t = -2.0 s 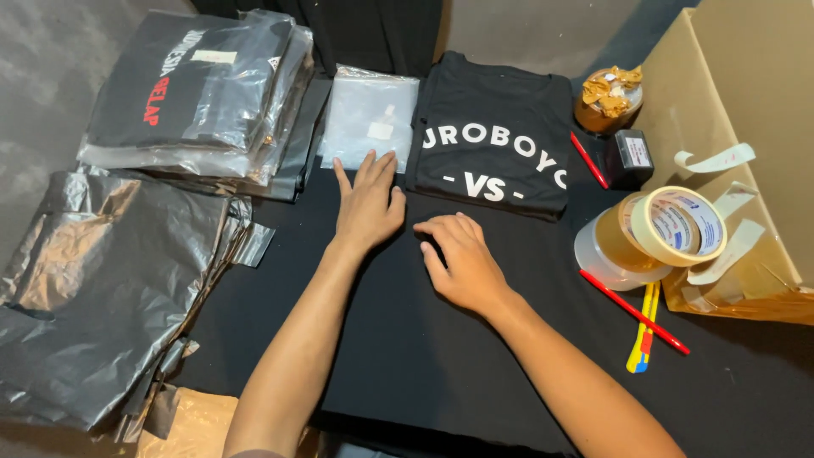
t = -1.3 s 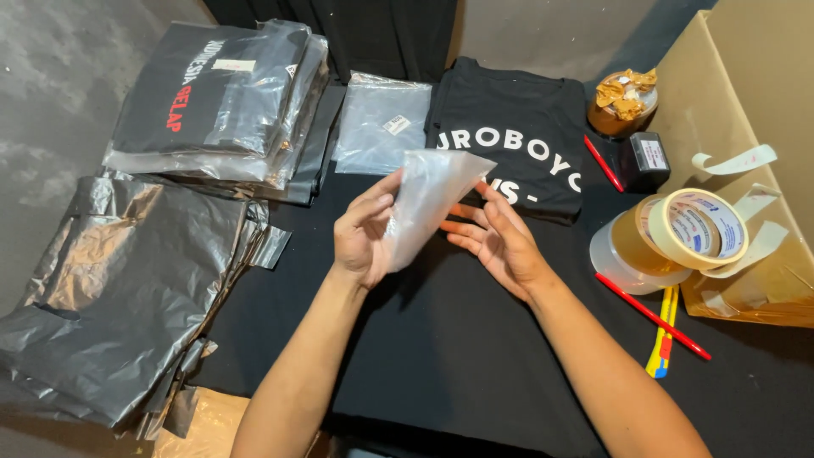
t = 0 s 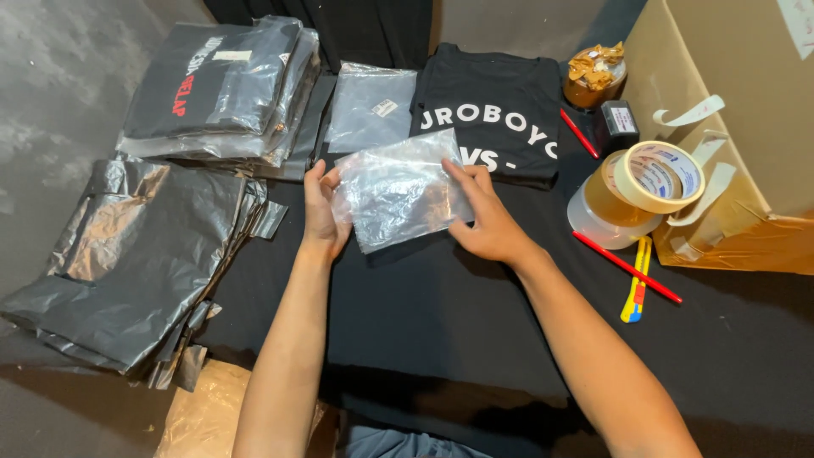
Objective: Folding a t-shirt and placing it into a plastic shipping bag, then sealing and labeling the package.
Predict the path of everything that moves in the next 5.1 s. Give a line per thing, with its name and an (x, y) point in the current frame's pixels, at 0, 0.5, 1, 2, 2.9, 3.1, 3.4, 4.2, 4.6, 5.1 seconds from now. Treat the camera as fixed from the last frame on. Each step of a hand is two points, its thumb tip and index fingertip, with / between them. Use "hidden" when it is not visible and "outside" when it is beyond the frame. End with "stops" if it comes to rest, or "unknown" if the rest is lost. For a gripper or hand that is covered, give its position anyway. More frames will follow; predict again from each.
clear plastic bag: (401, 190) (415, 193) (432, 188) (459, 221) (456, 221) (452, 215) (426, 181) (439, 164) (402, 156) (425, 195)
left hand: (323, 160)/(359, 160) (355, 202)/(363, 165) (354, 187)/(372, 165) (403, 215)/(405, 186) (408, 221)/(408, 189) (403, 210)/(402, 184) (357, 189)/(356, 171) (340, 193)/(319, 168) (320, 195)/(319, 173) (439, 304)/(398, 249)
right hand: (459, 225)/(444, 165) (482, 182)/(475, 158) (514, 155)/(520, 148) (393, 244)/(423, 223) (414, 223)/(426, 230) (427, 218)/(434, 224) (479, 182)/(472, 187) (557, 142)/(511, 142) (455, 191)/(498, 145) (489, 171)/(526, 133)

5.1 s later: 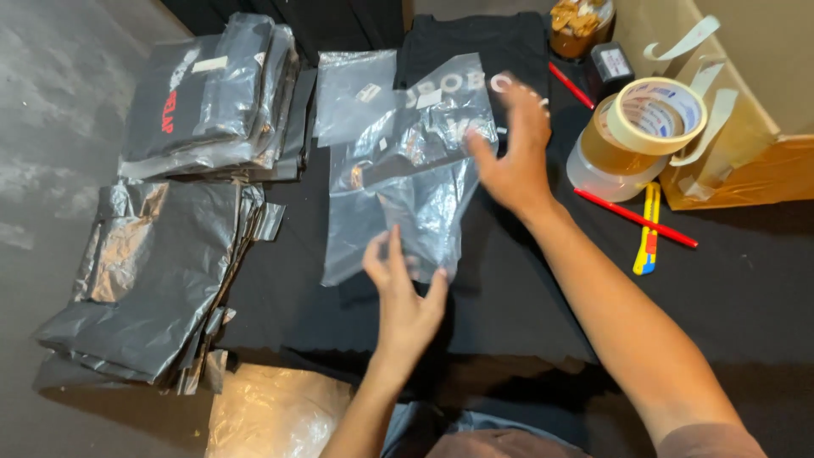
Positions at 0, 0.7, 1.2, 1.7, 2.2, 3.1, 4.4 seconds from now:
clear plastic bag: (410, 172) (431, 173) (431, 173) (428, 174) (427, 271) (389, 242) (389, 242)
left hand: (440, 279)/(391, 230) (453, 270)/(445, 231) (455, 282)/(451, 236) (465, 287)/(466, 261) (543, 336)/(526, 273) (376, 190)/(351, 176) (418, 148)/(403, 120)
right hand: (471, 137)/(502, 90) (516, 205)/(504, 167) (521, 186)/(517, 145) (517, 179)/(516, 146) (500, 194)/(480, 175) (468, 227)/(469, 181) (512, 147)/(505, 107)

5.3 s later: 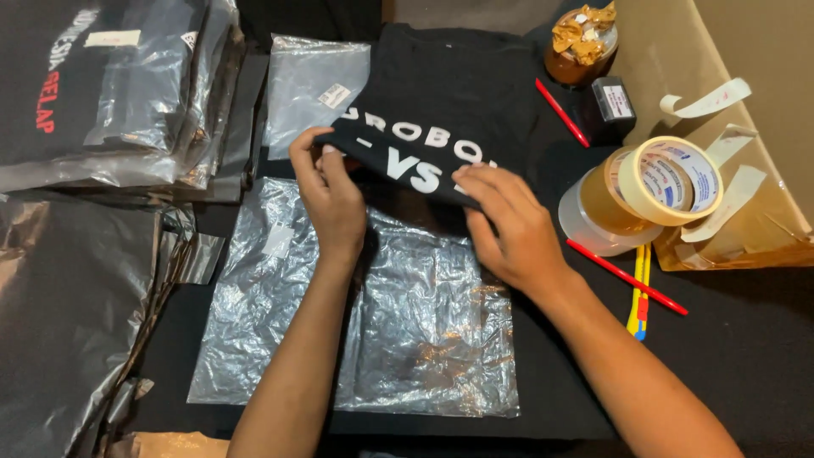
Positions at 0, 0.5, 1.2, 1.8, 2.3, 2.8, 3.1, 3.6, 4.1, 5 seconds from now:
clear plastic bag: (362, 299) (362, 299) (362, 299) (362, 299) (362, 299) (362, 299) (362, 299) (355, 305) (340, 304) (328, 305)
black t-shirt with white lettering: (430, 134) (428, 155) (421, 189) (423, 195) (429, 211) (434, 227) (420, 243) (495, 230) (546, 282) (535, 329)
left hand: (327, 149)/(330, 132) (360, 163)/(343, 139) (331, 169)/(332, 131) (379, 165)/(369, 141) (420, 218)/(445, 181) (426, 216)/(442, 179) (321, 143)/(331, 121) (445, 313)/(420, 270) (483, 360)/(450, 304) (401, 311)/(408, 296)
right hand: (470, 200)/(455, 178) (498, 222)/(470, 170) (495, 225)/(464, 185) (496, 208)/(458, 188) (481, 221)/(452, 211) (474, 212)/(460, 210) (492, 213)/(479, 193) (523, 217)/(525, 213) (584, 241)/(568, 264) (571, 339)/(569, 332)

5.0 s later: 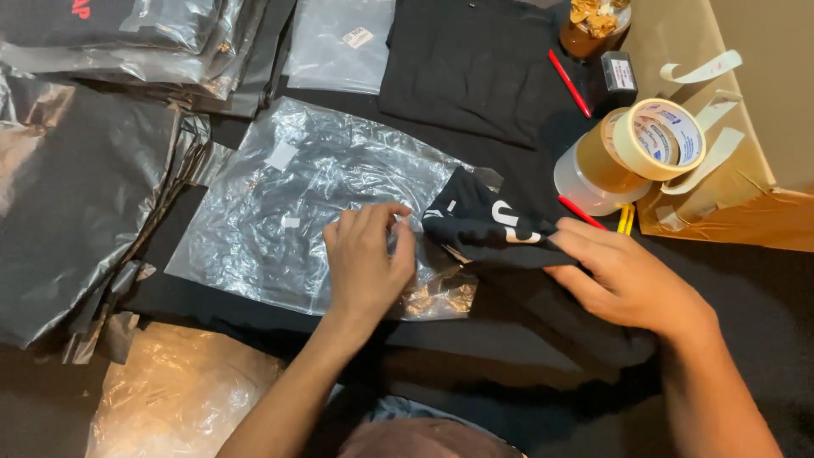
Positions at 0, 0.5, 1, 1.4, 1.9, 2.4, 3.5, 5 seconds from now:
clear plastic bag: (333, 214) (320, 206) (317, 221) (311, 221) (299, 219) (294, 212) (299, 213) (346, 197)
black t-shirt with white lettering: (521, 254) (499, 274) (502, 262) (472, 250) (448, 232) (498, 225) (402, 212) (419, 201)
left hand: (401, 226)/(408, 215) (360, 199)/(361, 191) (384, 259)/(392, 236) (387, 254)/(392, 225) (404, 249)/(405, 216) (381, 244)/(388, 214) (395, 248)/(406, 217) (468, 272)/(488, 246)
right hand: (553, 266)/(552, 261) (561, 308)/(547, 292) (558, 291)/(551, 278) (516, 280)/(519, 259) (489, 269)/(490, 245) (554, 256)/(544, 228) (427, 243)/(438, 223) (504, 250)/(493, 242)

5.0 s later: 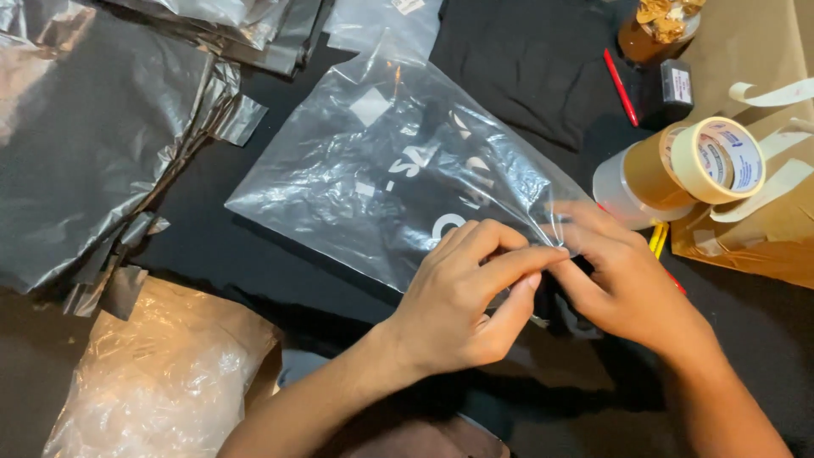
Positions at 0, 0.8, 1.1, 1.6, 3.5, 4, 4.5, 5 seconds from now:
clear plastic bag: (410, 178) (368, 168) (355, 155) (337, 160) (359, 182) (367, 197) stops
black t-shirt with white lettering: (464, 191) (437, 192) (420, 172) (477, 195) (348, 182) (353, 193) stops
left hand: (526, 275)/(556, 252) (468, 253)/(494, 219) (474, 258)/(505, 231) (417, 213)/(444, 186) (463, 267)/(491, 246) (491, 277)/(478, 220) (499, 292)/(484, 223) (494, 293)/(481, 230)
right hand: (550, 255)/(537, 244) (510, 223)/(501, 216) (495, 208)/(488, 208) (516, 189)/(507, 211) (407, 194)/(391, 165) (438, 179)/(393, 165) (387, 242)/(362, 181) (383, 237)/(359, 180)

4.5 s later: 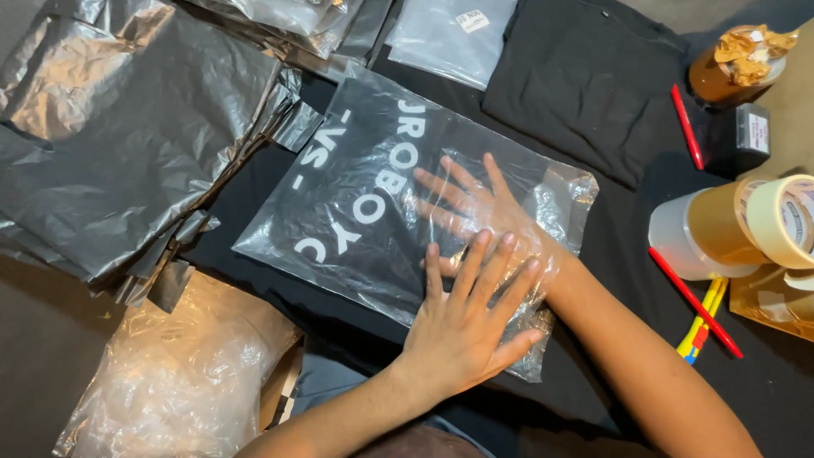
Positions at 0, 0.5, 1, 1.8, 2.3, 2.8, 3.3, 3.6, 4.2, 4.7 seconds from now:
clear plastic bag: (417, 219) (420, 220) (431, 222) (428, 229) (450, 262) (455, 262) (515, 209) (520, 208) (519, 214) (522, 221)
black t-shirt with white lettering: (401, 210) (398, 211) (410, 211) (413, 215) (436, 235) (444, 234) (514, 177) (522, 173) (523, 184) (525, 193)
left hand: (542, 333)/(537, 262) (538, 335)/(533, 269) (487, 283)/(477, 223) (330, 272)/(322, 241) (313, 214)/(276, 178) (337, 182)/(316, 164) (443, 66)/(439, 3) (475, 213)/(492, 171) (385, 271)/(413, 242) (393, 310)/(417, 273)
right hand: (428, 264)/(412, 202) (426, 260)/(411, 203) (529, 241)/(521, 203) (585, 186)/(581, 185) (623, 231)/(611, 210) (512, 191)/(529, 198) (614, 181)/(622, 202) (601, 243)/(642, 197) (614, 293)/(637, 245) (623, 321)/(618, 274)

